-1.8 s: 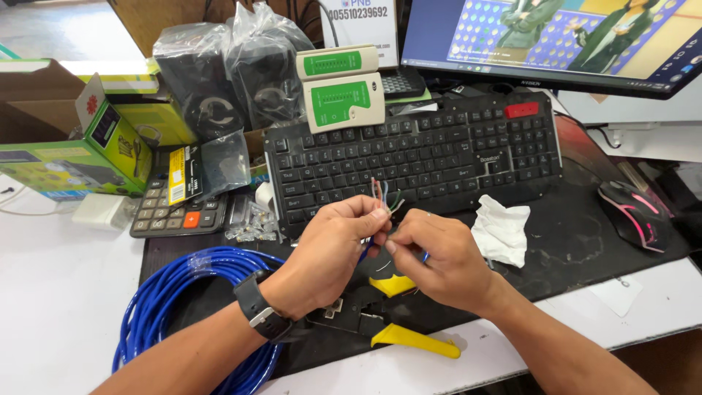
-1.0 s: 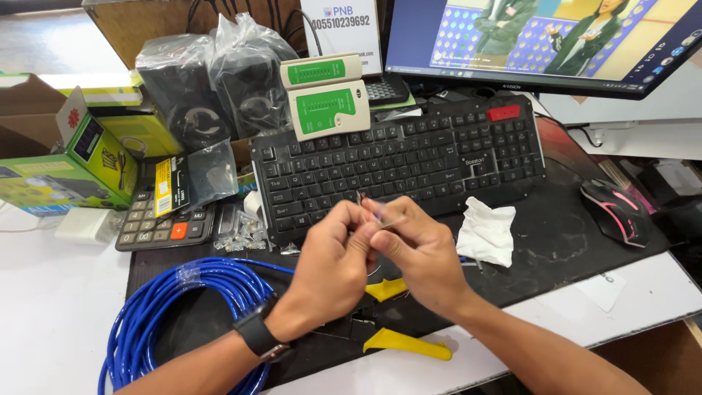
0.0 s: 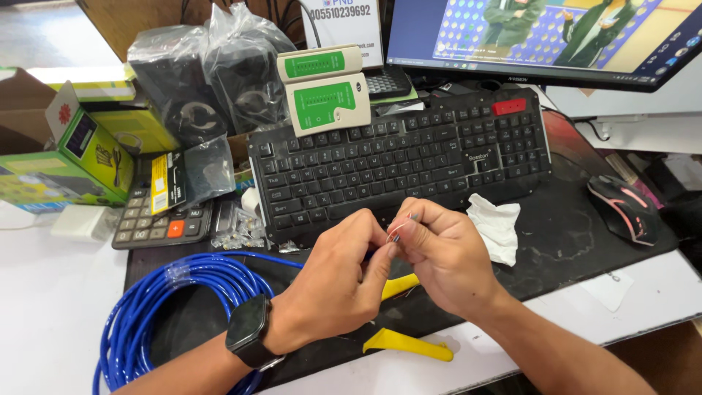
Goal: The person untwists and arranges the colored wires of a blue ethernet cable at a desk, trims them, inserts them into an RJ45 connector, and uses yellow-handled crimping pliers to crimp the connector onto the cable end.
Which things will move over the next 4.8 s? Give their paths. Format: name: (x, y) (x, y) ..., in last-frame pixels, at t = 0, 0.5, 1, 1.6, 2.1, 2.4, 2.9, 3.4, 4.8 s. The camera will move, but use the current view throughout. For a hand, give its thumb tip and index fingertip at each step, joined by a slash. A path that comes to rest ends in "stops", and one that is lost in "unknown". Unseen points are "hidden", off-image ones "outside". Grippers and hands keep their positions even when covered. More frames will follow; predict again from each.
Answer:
blue ethernet cable: (217, 273) (217, 275) (218, 273) (223, 274) (224, 273) (225, 274) (225, 275) (226, 274) (232, 275)
left hand: (393, 251)/(383, 250) (388, 245)/(376, 244) (392, 245)/(379, 245) (395, 239)/(387, 244) (387, 242)/(371, 249) (380, 235)/(370, 243) (382, 238)/(375, 248) (391, 240)/(370, 250) (393, 237)/(379, 251)
right hand: (405, 221)/(399, 234) (389, 245)/(376, 224) (406, 218)/(400, 225) (393, 226)/(397, 233) (392, 215)/(394, 232) (398, 211)/(394, 226) (386, 226)/(397, 229) (399, 213)/(395, 233) (396, 224)/(403, 228)

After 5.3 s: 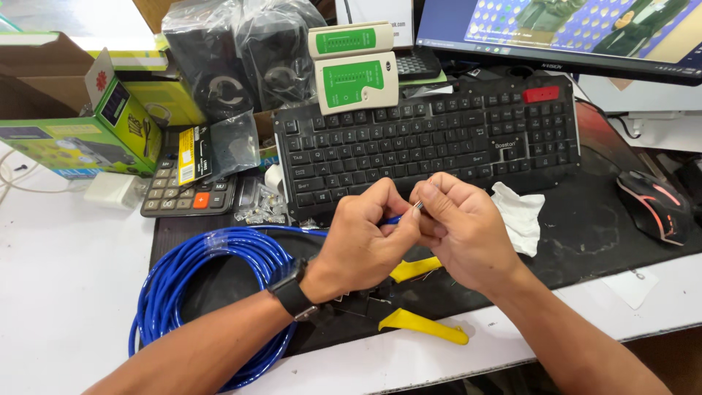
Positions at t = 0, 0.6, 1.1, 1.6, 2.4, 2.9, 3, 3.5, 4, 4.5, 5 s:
left hand: (415, 214)/(400, 220) (418, 226)/(419, 215) (411, 217)/(406, 208) (413, 216)/(413, 205) (416, 222)/(414, 223) (411, 222)/(411, 223) (408, 221)/(414, 219) (410, 217)/(407, 225) (409, 222)/(394, 227) stops
right hand: (427, 188)/(424, 202) (434, 192)/(435, 210) (424, 193)/(430, 210) (429, 195)/(431, 208) (426, 204)/(432, 213) (431, 194)/(432, 213) (433, 193)/(435, 211) (426, 200)/(433, 214) (421, 198)/(420, 213) (412, 208)/(421, 217) (419, 199)/(419, 218)

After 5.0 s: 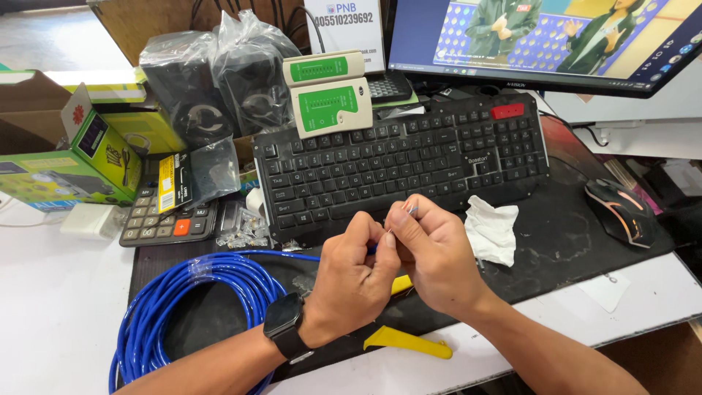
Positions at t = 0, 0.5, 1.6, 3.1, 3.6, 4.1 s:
left hand: (394, 236)/(380, 246) (394, 232)/(392, 232) (386, 237)/(377, 245) (391, 231)/(384, 238) stops
right hand: (400, 215)/(401, 234) (398, 216)/(406, 232) (385, 231)/(395, 237) (396, 214)/(399, 228) stops

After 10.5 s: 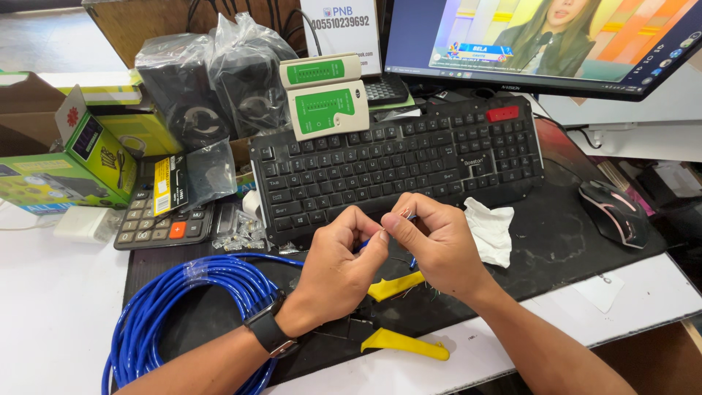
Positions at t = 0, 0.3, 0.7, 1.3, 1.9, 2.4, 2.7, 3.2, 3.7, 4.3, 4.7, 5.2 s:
yellow-handled crimping pliers: (366, 321) (366, 321) (366, 321) (366, 321) (366, 321) (366, 321) (366, 321) (366, 321) (369, 324) (422, 273) (447, 169) (437, 175)
left hand: (386, 236)/(379, 243) (386, 237)/(379, 242) (387, 236)/(378, 243) (387, 237)/(378, 244) (387, 236)/(378, 244) (386, 232)/(383, 237) (387, 230)/(387, 230) (382, 228)/(380, 235) (383, 226)/(381, 229) (383, 223)/(380, 227) (388, 227)/(386, 231) (395, 230)/(392, 234)
right hand: (388, 221)/(396, 235) (387, 221)/(397, 235) (388, 221)/(398, 236) (386, 223)/(396, 238) (387, 222)/(395, 238) (390, 218)/(397, 232) (391, 216)/(398, 229) (390, 231)/(392, 234) (415, 387)/(374, 273) (452, 308)/(420, 247) (476, 209)/(440, 182) (456, 221)/(407, 181)

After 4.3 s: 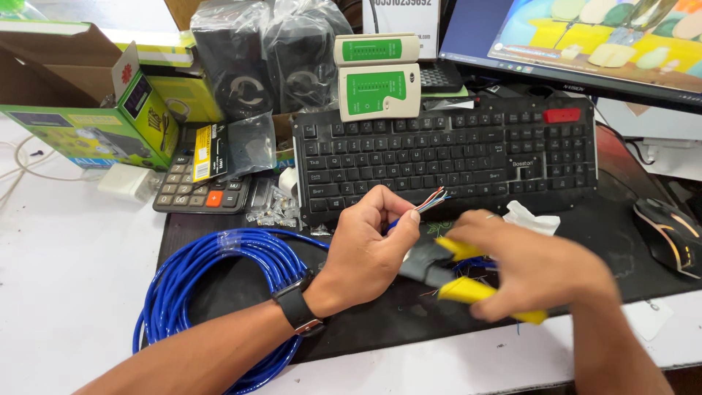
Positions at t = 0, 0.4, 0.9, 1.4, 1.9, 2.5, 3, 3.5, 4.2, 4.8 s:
yellow-handled crimping pliers: (450, 272) (492, 168) (483, 173) (470, 193) (450, 205) (449, 207) (433, 206) (433, 202) (432, 202) (438, 203)
left hand: (416, 217)/(412, 221) (421, 221)/(417, 225) (428, 225)/(423, 229) (431, 235)/(424, 238) (430, 236)/(423, 238) (429, 232)/(422, 235) (427, 234)/(420, 233) (421, 225)/(420, 235) (426, 230)/(421, 233) (427, 231)/(423, 239)
right hand: (476, 312)/(448, 246) (517, 214)/(478, 181) (496, 224)/(445, 176) (474, 254)/(435, 212) (452, 263)/(428, 232) (450, 262)/(427, 226) (437, 261)/(428, 236) (432, 252)/(423, 237) (433, 254)/(424, 238) (429, 247)/(428, 240)

